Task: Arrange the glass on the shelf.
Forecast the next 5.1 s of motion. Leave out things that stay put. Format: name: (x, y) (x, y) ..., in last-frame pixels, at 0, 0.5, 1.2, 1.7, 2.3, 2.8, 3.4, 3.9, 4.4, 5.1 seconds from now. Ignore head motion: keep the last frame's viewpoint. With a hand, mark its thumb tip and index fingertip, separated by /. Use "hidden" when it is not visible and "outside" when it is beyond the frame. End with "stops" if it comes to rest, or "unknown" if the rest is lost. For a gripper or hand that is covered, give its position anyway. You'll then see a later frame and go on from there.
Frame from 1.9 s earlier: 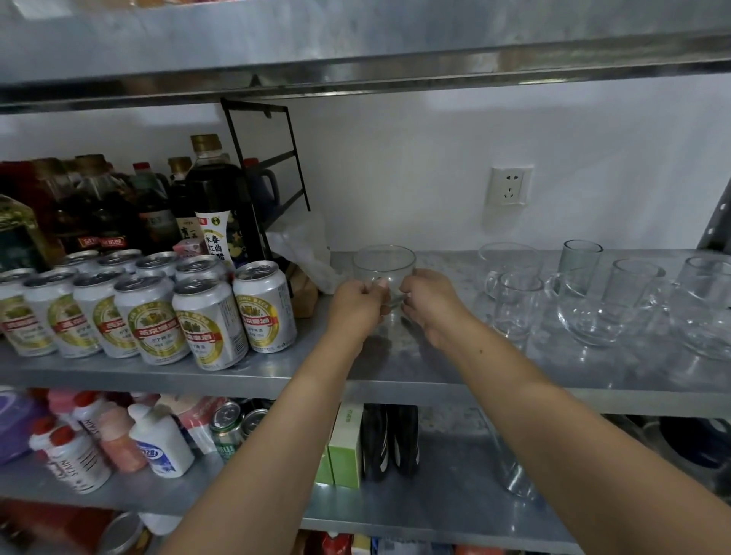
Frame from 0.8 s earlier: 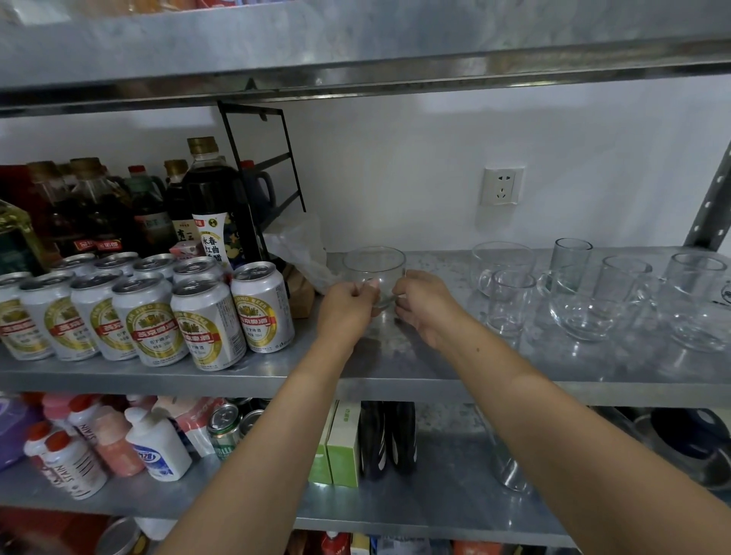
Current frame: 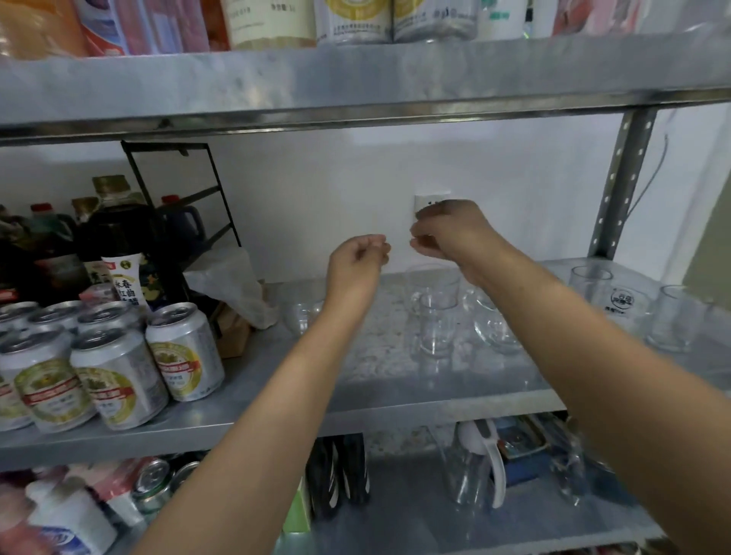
round clear glass mug: (431, 288) (431, 288) (423, 288) (384, 292) (373, 308) (373, 308) (377, 301) stops
clear glass tumbler: (437, 324) (437, 324) (437, 324) (437, 324) (437, 324) (437, 324) (437, 324) (440, 325) (448, 256) (465, 286)
left hand: (377, 248)/(385, 242) (402, 254)/(414, 269) (392, 266)/(406, 279) (363, 289)/(378, 294) (360, 301)/(369, 305) (358, 297)/(367, 299) (382, 273)/(383, 262) (424, 287)/(426, 286) (437, 232)/(443, 236) (450, 255)/(453, 269)
right hand: (412, 239)/(416, 236) (410, 264)/(428, 249) (398, 289)/(421, 250) (364, 294)/(377, 253) (356, 307)/(365, 269) (355, 308)/(362, 272) (386, 258)/(396, 231) (430, 322)/(421, 279) (436, 258)/(434, 218) (451, 279)/(450, 242)

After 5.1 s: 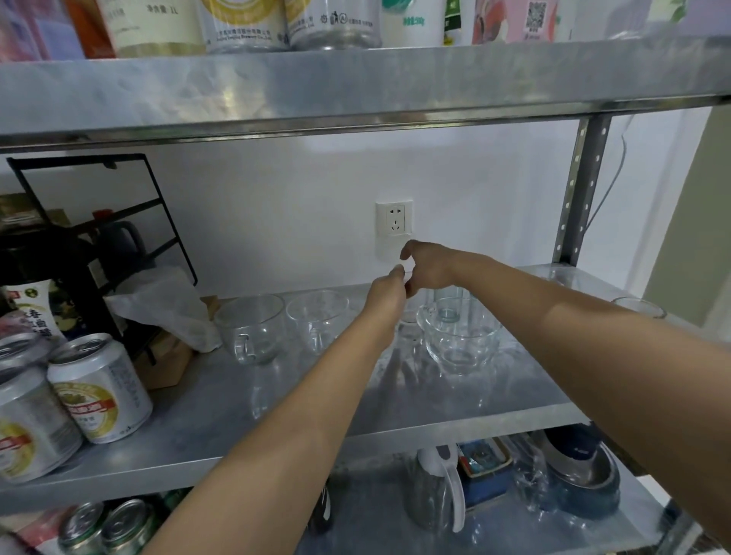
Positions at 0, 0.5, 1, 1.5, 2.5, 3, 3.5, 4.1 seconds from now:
glass mug with faint markings: (460, 340) (460, 340) (460, 340) (460, 340) (458, 338) (428, 344) (381, 347) (393, 338)
left hand: (399, 271)/(406, 284) (401, 274)/(408, 286) (397, 274)/(399, 279) (402, 286)/(401, 275) (436, 293)/(426, 315) (419, 343)/(402, 331) (391, 353)/(357, 342) (236, 332)/(236, 335)
right hand: (403, 294)/(404, 255) (402, 301)/(404, 262) (410, 270)/(416, 237) (413, 326)/(429, 272) (454, 350)/(501, 331) (449, 343)/(469, 327) (413, 335)/(405, 326) (288, 359)/(276, 360)

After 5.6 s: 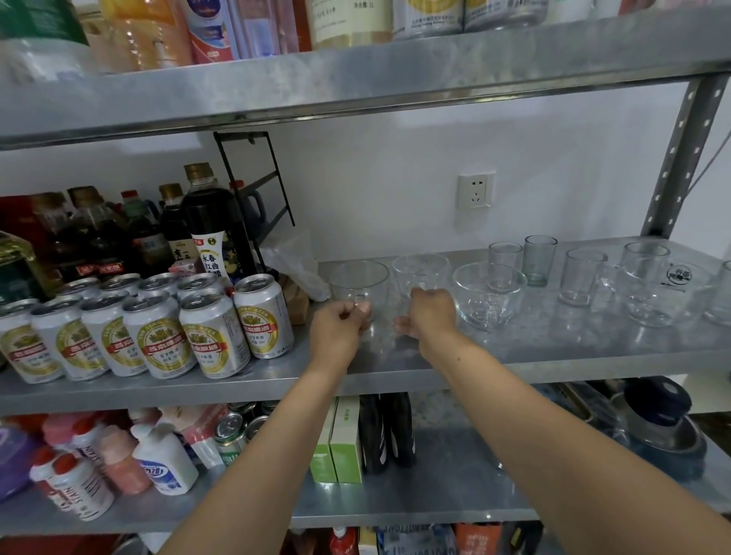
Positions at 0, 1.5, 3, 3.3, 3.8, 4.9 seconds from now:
round clear glass mug: (421, 279) (409, 288) stops
glass mug with faint markings: (489, 295) (486, 291) (470, 284) stops
clear glass tumbler: (581, 277) (581, 277) (581, 277) (581, 277) (586, 274) (656, 243)
left hand: (366, 302)/(372, 319) (484, 313)/(485, 313) (472, 269)/(476, 252) (558, 243)/(567, 232) (588, 272)/(586, 272) (604, 250)/(615, 254)
right hand: (415, 292)/(415, 296) (507, 287)/(521, 279) (532, 272)/(536, 261) (583, 226)/(590, 210) (574, 272)/(560, 232) (639, 249)/(628, 216)

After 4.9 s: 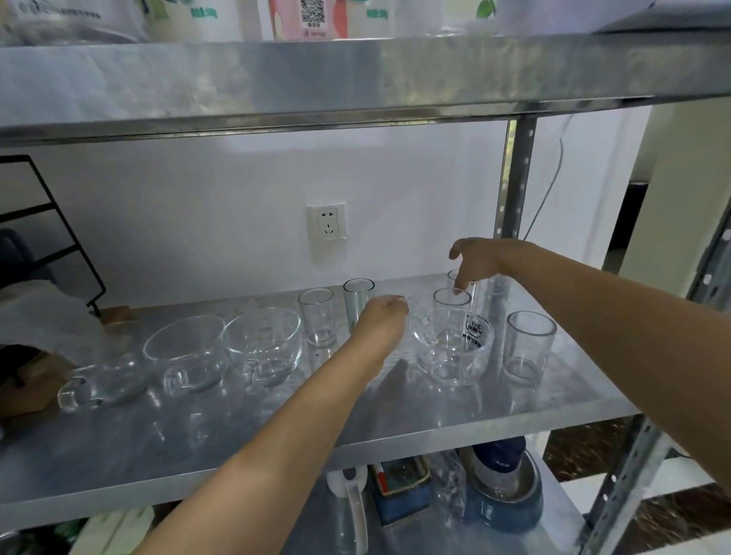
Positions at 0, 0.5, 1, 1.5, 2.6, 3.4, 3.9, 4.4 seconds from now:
glass mug with black logo: (453, 348) (453, 348) (453, 348) (453, 348) (453, 348) (453, 348) (449, 352) (399, 363)
clear glass tumbler: (319, 317) (319, 317) (319, 317) (319, 317) (317, 316) (380, 291) stops
green-tinted glass tumbler: (359, 301) (359, 301) (364, 288) (428, 288) hidden (422, 291) stops
left hand: (405, 301)/(416, 304) (371, 306)/(370, 312) (370, 296)/(376, 312) (392, 294)/(400, 305) (366, 317)/(377, 313) (397, 321)/(408, 314) (416, 326)/(424, 323) (362, 357)/(361, 367)
right hand: (454, 293)/(452, 255) (377, 283)/(374, 245) (360, 291)/(354, 268) (422, 287)/(428, 267) (308, 312)/(304, 287) (363, 252)/(376, 229) (429, 381)/(473, 340) (390, 359)/(434, 333)

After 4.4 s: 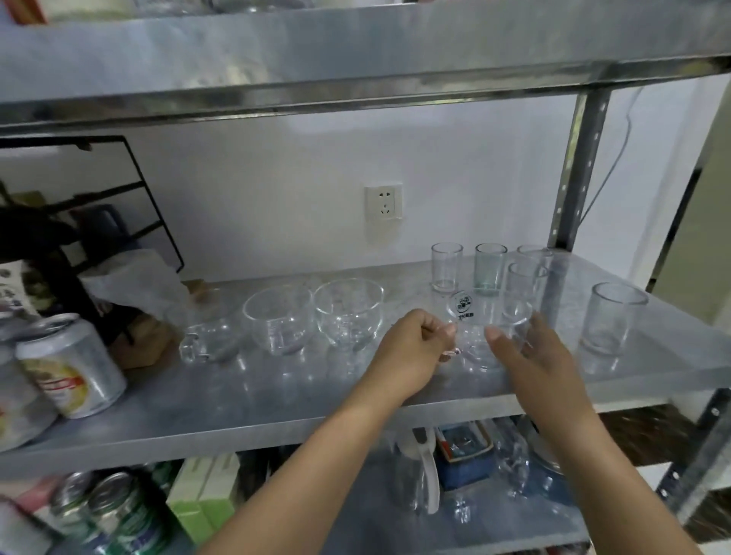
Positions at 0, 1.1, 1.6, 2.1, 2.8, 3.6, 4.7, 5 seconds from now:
glass mug with black logo: (488, 328) (419, 304) (413, 306) (413, 306) (419, 304) stops
clear glass tumbler: (523, 291) (523, 291) (523, 291) (523, 291) (524, 292) (482, 300) (469, 301) (469, 301)
left hand: (452, 322)/(450, 332) (429, 334)/(432, 330) (374, 346)/(375, 342) (404, 344)/(406, 341) (534, 333)/(515, 309) (530, 328)/(488, 292) (553, 323)/(506, 288) (582, 311)/(558, 293)
right hand: (486, 322)/(520, 301) (445, 300)/(452, 288) (429, 316)/(425, 331) (428, 319)/(424, 333) (519, 283)/(536, 230) (472, 301)/(464, 243) (556, 255)/(565, 218) (636, 294)/(659, 261)

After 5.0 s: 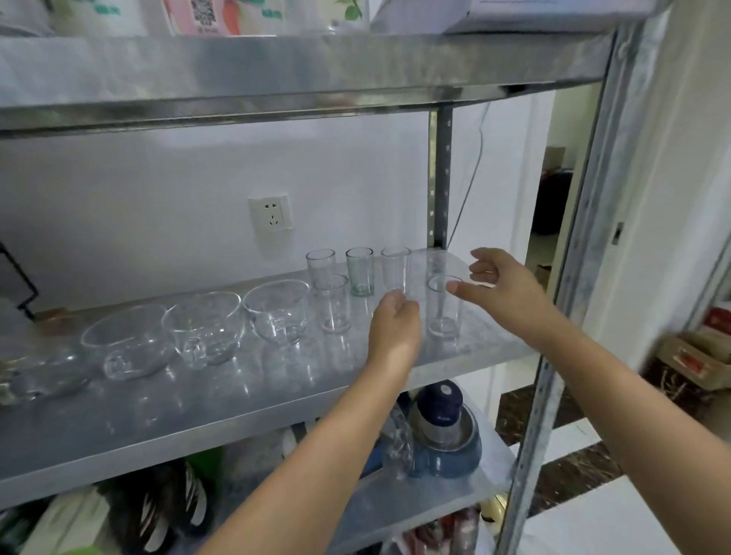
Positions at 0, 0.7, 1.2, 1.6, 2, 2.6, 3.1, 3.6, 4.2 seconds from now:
clear glass tumbler: (395, 269) (395, 269) (395, 269) (395, 269) (395, 269) (395, 269) (397, 269) (411, 266) (407, 290)
clear glass tumbler: (443, 306) (431, 296) (379, 289) (370, 290) stops
left hand: (410, 302)/(399, 288) (421, 293)/(421, 287) (378, 291)/(366, 285) (371, 295)/(360, 288) (368, 299)/(357, 290) (382, 309)/(373, 301) (402, 296)/(395, 286) (411, 302)/(403, 287) (409, 309)/(394, 288)
right hand: (448, 283)/(472, 253) (420, 308)/(435, 282) (375, 299)/(383, 276) (370, 301)/(376, 281) (367, 303)/(374, 281) (405, 266)/(419, 255) (390, 272)/(406, 250) (402, 268)/(417, 250) (398, 296)/(414, 272)

